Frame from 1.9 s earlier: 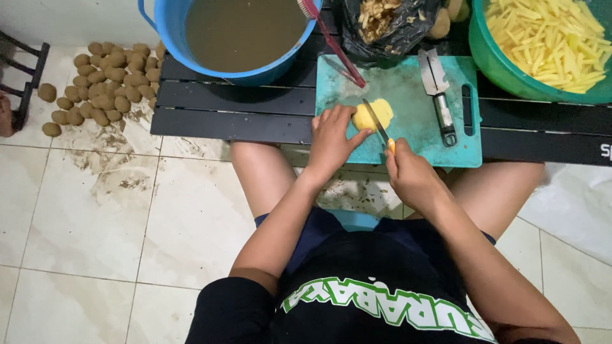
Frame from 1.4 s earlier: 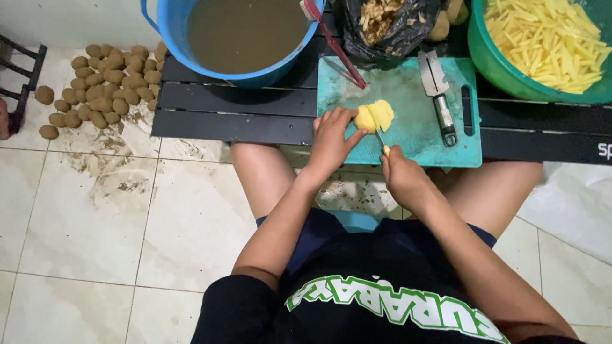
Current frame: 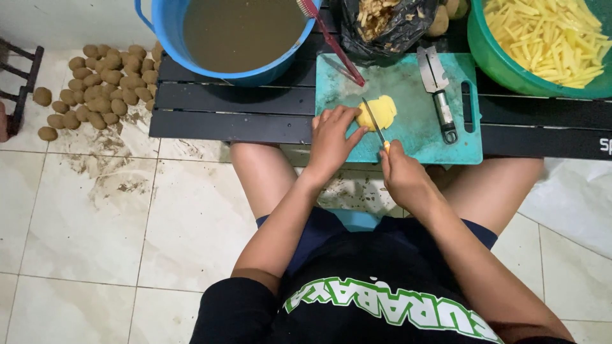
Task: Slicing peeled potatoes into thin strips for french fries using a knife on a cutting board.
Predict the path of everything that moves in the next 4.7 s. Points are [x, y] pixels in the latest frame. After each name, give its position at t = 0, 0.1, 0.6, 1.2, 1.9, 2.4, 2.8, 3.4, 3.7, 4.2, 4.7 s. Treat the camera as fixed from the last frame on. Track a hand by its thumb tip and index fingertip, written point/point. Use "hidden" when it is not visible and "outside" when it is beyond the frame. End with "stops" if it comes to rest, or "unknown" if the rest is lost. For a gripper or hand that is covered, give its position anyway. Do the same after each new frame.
knife with yellow handle: [377, 128] [377, 128] [378, 138] [386, 150] [381, 128] [380, 131] [378, 133] [399, 154] [401, 146] [388, 148] [386, 140]
peeled potato piece: [367, 116] [367, 114] [366, 119] [365, 121] [367, 119] [368, 118] [366, 119] [368, 117] [367, 125] stops
left hand: [369, 129]/[361, 115] [368, 129]/[362, 114] [367, 132]/[360, 115] [367, 132]/[360, 114] [369, 132]/[360, 117] [368, 130]/[361, 116] [367, 128]/[360, 116] [367, 129]/[366, 112] [369, 132]/[365, 124] [363, 137]/[351, 123] [362, 132]/[354, 128]
right hand: [383, 158]/[389, 153] [381, 157]/[390, 154] [383, 157]/[391, 151] [388, 169]/[390, 176] [389, 151]/[396, 156] [391, 153]/[395, 152] [385, 153]/[392, 144] [409, 172]/[410, 186] [409, 162]/[413, 176] [395, 163]/[399, 180] [394, 158]/[399, 163]

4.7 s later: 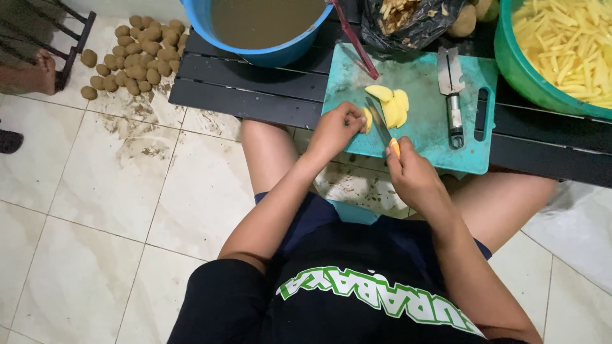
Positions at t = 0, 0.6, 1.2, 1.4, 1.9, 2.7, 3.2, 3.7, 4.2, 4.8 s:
knife with yellow handle: [384, 132] [381, 131] [379, 130] [379, 133] [380, 137] [396, 142] [402, 140] [410, 149] [397, 155] [436, 146]
peeled potato piece: [367, 119] [368, 118] [368, 119] [367, 119] [363, 117] [356, 113] [360, 107] [349, 96] [359, 102] [356, 103]
left hand: [364, 123]/[357, 119] [366, 120]/[362, 118] [366, 120]/[362, 119] [365, 121]/[362, 119] [363, 120]/[354, 117] [355, 117]/[358, 108] [359, 116]/[357, 105] [346, 96]/[350, 93] [354, 104]/[360, 92] [350, 103]/[356, 90]
right hand: [390, 150]/[395, 157] [387, 153]/[393, 156] [383, 156]/[390, 155] [380, 161]/[387, 162] [383, 159]/[384, 167] [401, 160]/[402, 172] [409, 154]/[400, 167] [419, 162]/[409, 173] [411, 162]/[401, 177] [444, 150]/[432, 163]

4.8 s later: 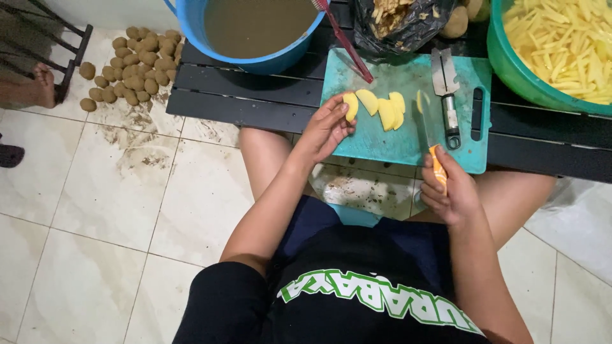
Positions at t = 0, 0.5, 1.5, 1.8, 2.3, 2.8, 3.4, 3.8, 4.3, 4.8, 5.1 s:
knife with yellow handle: [431, 145] [406, 146] [366, 138] [365, 135] [363, 133] [366, 130] [391, 116] [383, 130] [383, 131] [383, 131] [377, 126]
left hand: [345, 106]/[351, 93] [343, 107]/[348, 97] [338, 107]/[341, 104] [337, 106]/[344, 100] [340, 107]/[346, 100] [340, 109]/[345, 101] [347, 112]/[352, 101] [348, 110]/[355, 99] [346, 108]/[352, 96] [346, 108]/[353, 97] [350, 111]/[356, 104]
right hand: [440, 149]/[428, 163] [416, 154]/[408, 167] [367, 155]/[382, 150] [368, 152]/[383, 147] [365, 148]/[379, 143] [366, 146]/[382, 140] [385, 130]/[398, 129] [384, 146]/[401, 141] [384, 148]/[402, 142] [384, 146]/[401, 142] [378, 141]/[395, 139]

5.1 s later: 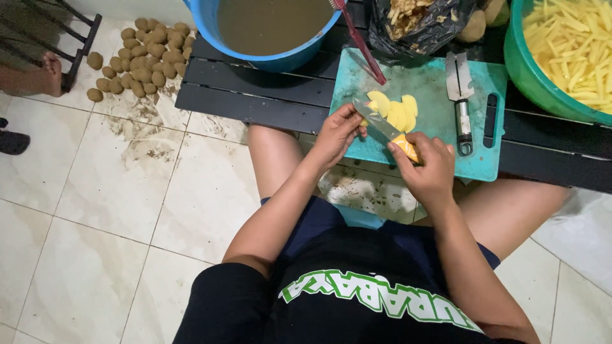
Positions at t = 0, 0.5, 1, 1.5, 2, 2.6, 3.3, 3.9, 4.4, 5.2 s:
knife with yellow handle: [387, 131] [386, 130] [387, 129] [384, 129] [388, 130] [418, 114] [408, 129] [419, 137] [424, 137] [461, 130]
peeled potato piece: [364, 118] [364, 120] [363, 119] [366, 121] [369, 122] [369, 112] [356, 101] [354, 108] [356, 113] [359, 120]
left hand: [360, 114]/[366, 108] [360, 115]/[365, 108] [359, 114]/[365, 109] [362, 117]/[368, 109] [362, 115]/[366, 109] [360, 111]/[369, 104] [354, 105]/[356, 98] [356, 114]/[352, 95] [379, 117]/[374, 116] [411, 23]/[408, 19]
right hand: [388, 146]/[406, 144] [386, 146]/[404, 142] [388, 146]/[406, 141] [386, 143]/[403, 141] [389, 144]/[408, 138] [413, 129]/[427, 129] [407, 147]/[413, 151] [417, 150]/[424, 151] [424, 155]/[431, 156] [460, 150]/[465, 148]

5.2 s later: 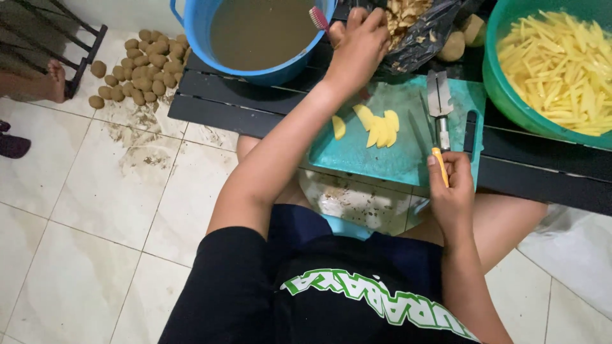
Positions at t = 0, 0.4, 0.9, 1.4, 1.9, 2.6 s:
knife with yellow handle: [433, 143] [440, 136] [418, 94] [400, 69] [415, 67] [407, 110]
left hand: [388, 42]/[385, 37] [375, 52]/[383, 52] [363, 86]/[372, 73] [360, 88]/[373, 80] [344, 98]/[355, 94] [334, 128]/[336, 118]
right hand: [432, 162]/[437, 161] [439, 154]/[442, 154] [420, 118]/[433, 112] [412, 81]/[412, 81] [433, 85]/[428, 83] [408, 132]/[419, 117]

